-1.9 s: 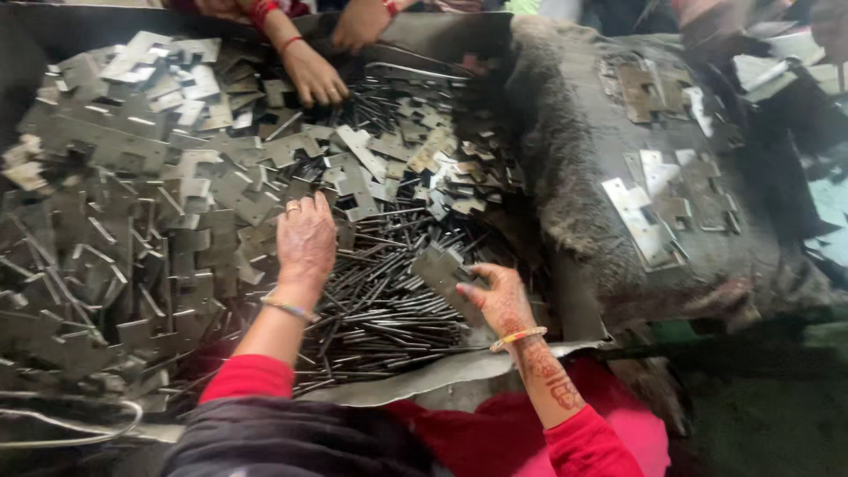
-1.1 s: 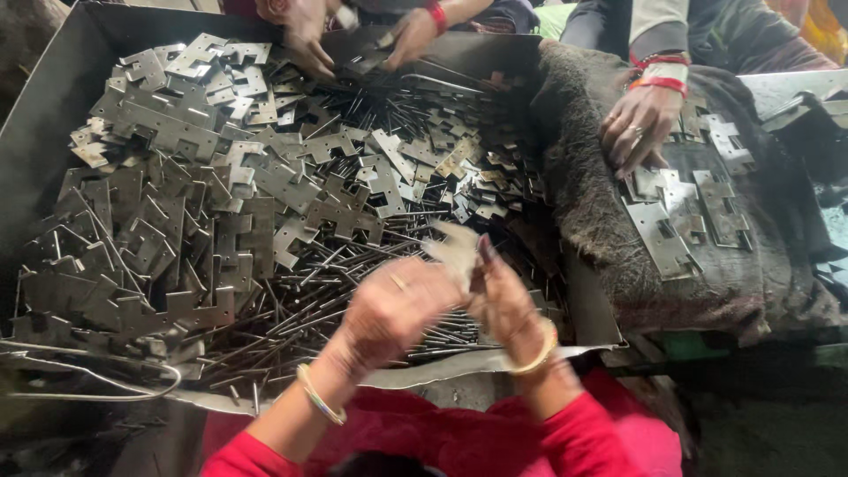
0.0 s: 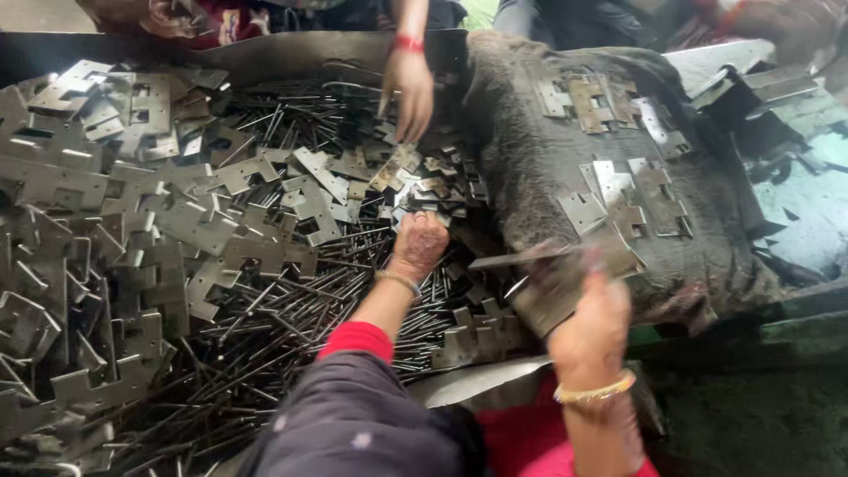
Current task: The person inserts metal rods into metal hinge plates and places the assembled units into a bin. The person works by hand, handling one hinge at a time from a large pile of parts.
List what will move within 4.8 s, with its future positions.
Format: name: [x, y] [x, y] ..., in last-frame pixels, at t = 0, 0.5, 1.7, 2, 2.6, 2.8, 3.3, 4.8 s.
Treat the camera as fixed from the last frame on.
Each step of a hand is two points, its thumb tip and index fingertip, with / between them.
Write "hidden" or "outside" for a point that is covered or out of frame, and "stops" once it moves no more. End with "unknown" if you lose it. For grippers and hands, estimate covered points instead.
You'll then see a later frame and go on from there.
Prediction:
notched steel hinge plate: [570, 276] [467, 324] [408, 306] [372, 332] [414, 316] [425, 311] [581, 173] [569, 192]
notched steel hinge plate: hidden hidden hidden hidden hidden [281, 250] [313, 353] [491, 334]
thin steel rod: [527, 257] [449, 341] [392, 285] hidden hidden hidden hidden hidden
shiny steel hinge leaf: [417, 209] [354, 298] [388, 313] [363, 340] hidden hidden hidden hidden
left hand: [435, 229]/[430, 230] [315, 298]/[323, 276] [388, 323]/[378, 298] [352, 341]/[359, 313] [313, 258]/[309, 257] [294, 263]/[280, 253] [290, 345]/[288, 326] [416, 255]/[411, 248]
right hand: [592, 251]/[572, 245] [472, 303]/[448, 297] [413, 279]/[398, 280] [393, 294]/[405, 272] [428, 327]/[426, 313] [443, 319]/[442, 306] [575, 175]/[603, 166] [491, 313]/[482, 302]

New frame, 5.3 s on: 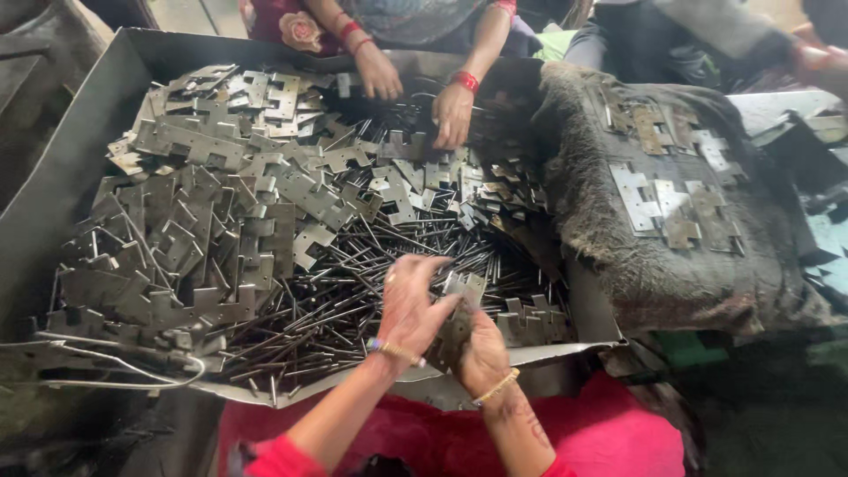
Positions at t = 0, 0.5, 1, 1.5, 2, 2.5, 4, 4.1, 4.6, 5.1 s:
notched steel hinge plate: [454, 318] [460, 332] [641, 190] stops
notched steel hinge plate: hidden hidden [359, 209] [512, 284] [466, 266] [506, 226] [469, 297] [468, 305] [426, 325] [469, 303]
left hand: [456, 294]/[442, 265] [430, 305]/[423, 296] [350, 222]/[344, 228] [467, 285]/[483, 264] [411, 324]/[410, 315] [503, 319]/[505, 319] [442, 297]/[437, 288] [448, 312]/[438, 299] [420, 312]/[419, 307] [364, 242]/[363, 240]
right hand: [473, 294]/[450, 287] [460, 329]/[455, 313] [638, 193]/[663, 190] [517, 267]/[496, 256] [473, 267]/[467, 264] [496, 240]/[498, 232] [482, 288]/[461, 280] [486, 286]/[458, 282] [450, 322]/[446, 302] [479, 318]/[479, 309]

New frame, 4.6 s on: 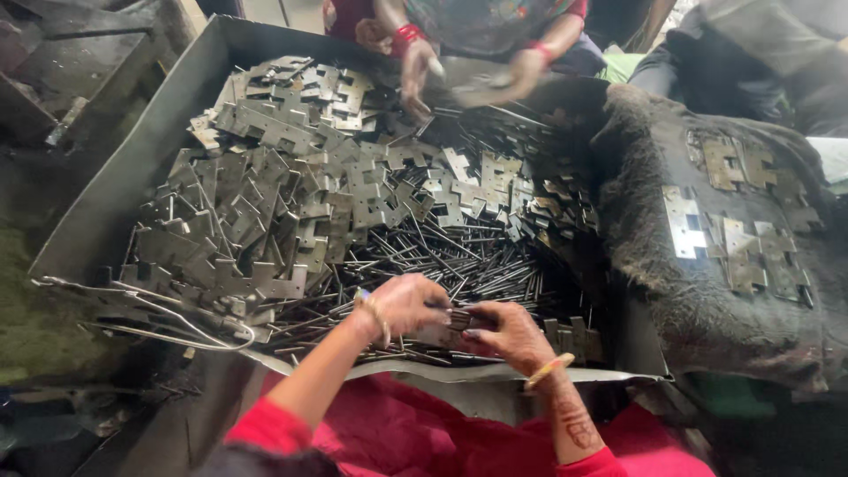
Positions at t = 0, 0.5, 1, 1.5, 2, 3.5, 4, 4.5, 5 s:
notched steel hinge plate: [450, 329] [493, 312] [593, 316] [681, 204] [687, 211] hidden hidden hidden hidden
notched steel hinge plate: hidden [382, 214] [442, 354] [446, 347] [498, 294] [815, 343] [753, 447] [689, 461] [690, 440]
thin steel rod: hidden hidden hidden hidden hidden [753, 316] [712, 464] [669, 470] [654, 441]
rusty hinge leaf: hidden hidden hidden hidden hidden [548, 271] [434, 233] stops
left hand: [443, 315]/[443, 311] [394, 242]/[394, 240] [415, 344]/[410, 338] [420, 338]/[416, 328] [461, 313]/[462, 306] [563, 302]/[566, 297] [430, 277]/[447, 262] [577, 347]/[573, 341] [570, 351]/[567, 340]
right hand: [472, 329]/[469, 309] [500, 328]/[500, 319] [594, 332]/[597, 319] [678, 221]/[699, 222] [514, 289]/[497, 285] [784, 327]/[783, 322] [765, 432]/[762, 409] [702, 448]/[691, 423] [656, 400]/[625, 378]

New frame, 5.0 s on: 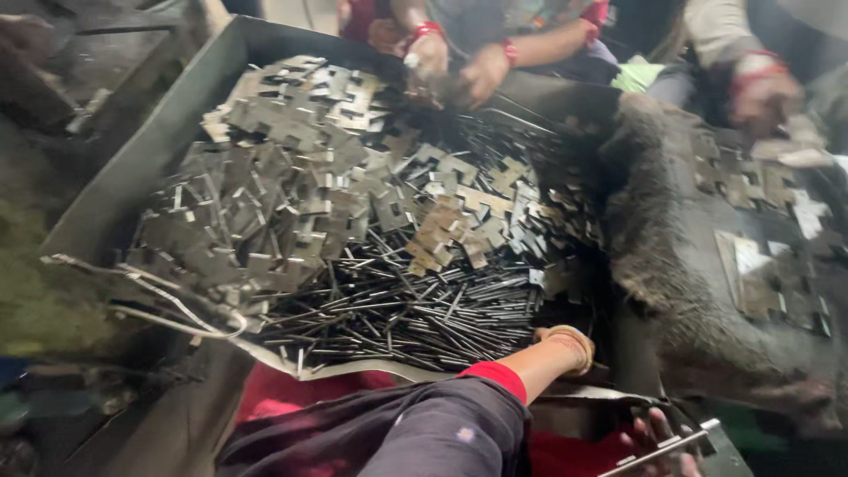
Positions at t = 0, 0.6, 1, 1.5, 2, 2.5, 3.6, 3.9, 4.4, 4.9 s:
notched steel hinge plate: [696, 457] [582, 392] [551, 324] [483, 290] [487, 303] [493, 296] [487, 295] [700, 249] [707, 260] [718, 251]
notched steel hinge plate: hidden hidden hidden hidden hidden hidden hidden hidden [461, 239] [523, 268]
thin steel rod: [656, 454] [572, 407] [542, 334] [480, 304] [483, 309] [483, 305] hidden hidden hidden hidden
shiny steel hinge leaf: hidden [379, 268] [341, 250] hidden hidden hidden hidden hidden hidden hidden
left hand: [574, 353]/[573, 341] [391, 248]/[389, 230] [341, 228]/[335, 219] [414, 210]/[410, 207] [378, 245]/[381, 250] [422, 215]/[421, 222] [417, 237]/[416, 235] [400, 205]/[397, 203] [449, 247]/[452, 236] [505, 294]/[512, 293]
right hand: [662, 412]/[632, 386] [595, 379]/[586, 358] [563, 312]/[554, 301] [486, 289]/[478, 283] [490, 294]/[484, 287] [485, 291]/[485, 282] [493, 314]/[494, 310] [686, 277]/[705, 276] [702, 272]/[735, 276] [567, 267]/[543, 261]

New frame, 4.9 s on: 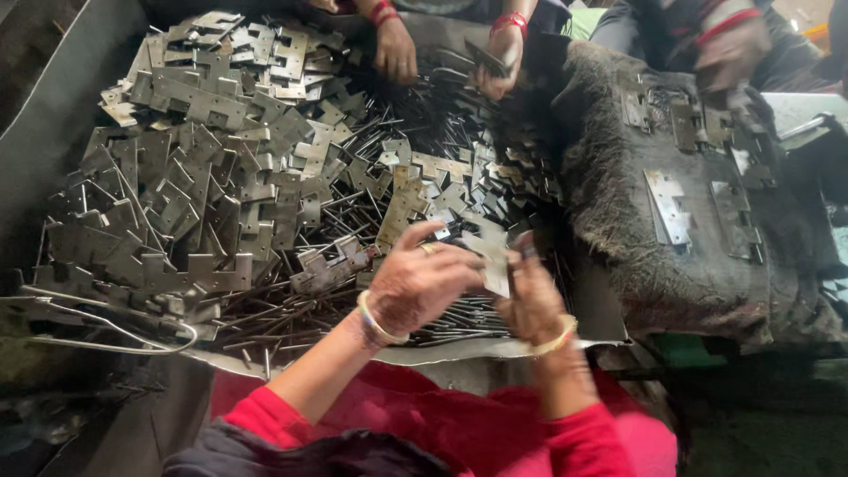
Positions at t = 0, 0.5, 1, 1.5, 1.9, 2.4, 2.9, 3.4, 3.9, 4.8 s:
notched steel hinge plate: [488, 254] [446, 267] [493, 246] [455, 250] [458, 300] [442, 293] [535, 258] [678, 208] [679, 229] [679, 229]
tarnished hinge leaf: hidden hidden hidden [329, 252] [416, 276] [431, 303] hidden hidden hidden hidden
left hand: [470, 280]/[478, 279] [344, 254]/[341, 240] [443, 233]/[441, 227] [315, 251]/[322, 215] [403, 278]/[398, 258] [429, 309]/[430, 294] [347, 251]/[351, 244] [340, 281]/[338, 274] [308, 185]/[301, 170] [395, 258]/[399, 241]
right hand: [525, 242]/[501, 238] [458, 266]/[453, 265] [486, 258]/[491, 258] [459, 247]/[458, 248] [467, 270]/[452, 266] [455, 272]/[464, 250] [544, 274]/[549, 263] [668, 237]/[692, 243] [407, 281]/[402, 273] [512, 229]/[490, 221]

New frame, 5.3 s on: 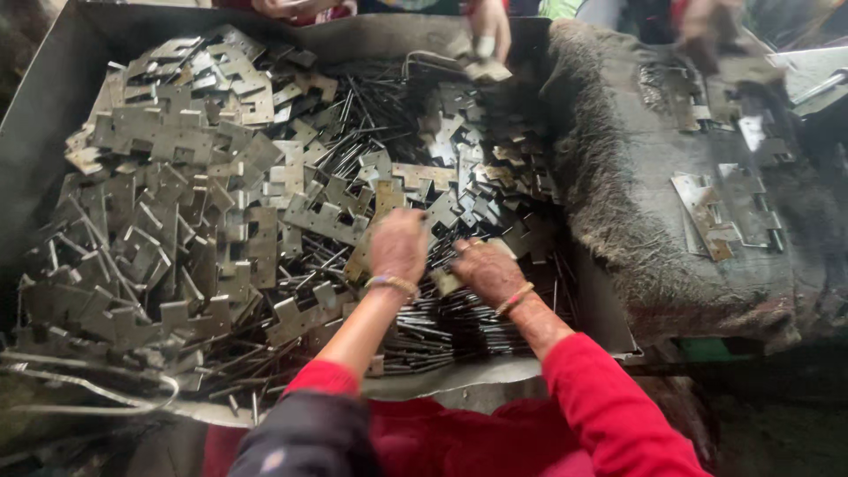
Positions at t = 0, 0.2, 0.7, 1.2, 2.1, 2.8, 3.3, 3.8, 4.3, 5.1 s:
notched steel hinge plate: [464, 269] [519, 238] [476, 298] [431, 321] [545, 303] [681, 207] [684, 220] [684, 220] hidden hidden
notched steel hinge plate: hidden hidden hidden hidden hidden hidden [465, 317] [423, 251] [544, 289] [440, 312]
shiny steel hinge leaf: hidden hidden [365, 243] [431, 325] hidden hidden hidden hidden hidden hidden
shiny steel hinge leaf: hidden hidden hidden hidden hidden hidden hidden hidden [473, 278] [421, 327]
left hand: [424, 229]/[420, 218] [452, 212]/[446, 190] [356, 252]/[350, 225] [428, 333]/[415, 308] [396, 316]/[391, 302] [316, 229]/[318, 228] [427, 307]/[447, 295] [341, 336]/[344, 319] [446, 278]/[449, 278] [416, 343]/[418, 334]
right hand: [466, 270]/[465, 268] [509, 240]/[509, 235] [471, 269]/[466, 268] [442, 294]/[424, 288] [555, 309]/[562, 294] [666, 223]/[683, 223] [481, 278]/[452, 273] [438, 241]/[439, 244] [558, 269]/[546, 260] [440, 297]/[443, 278]

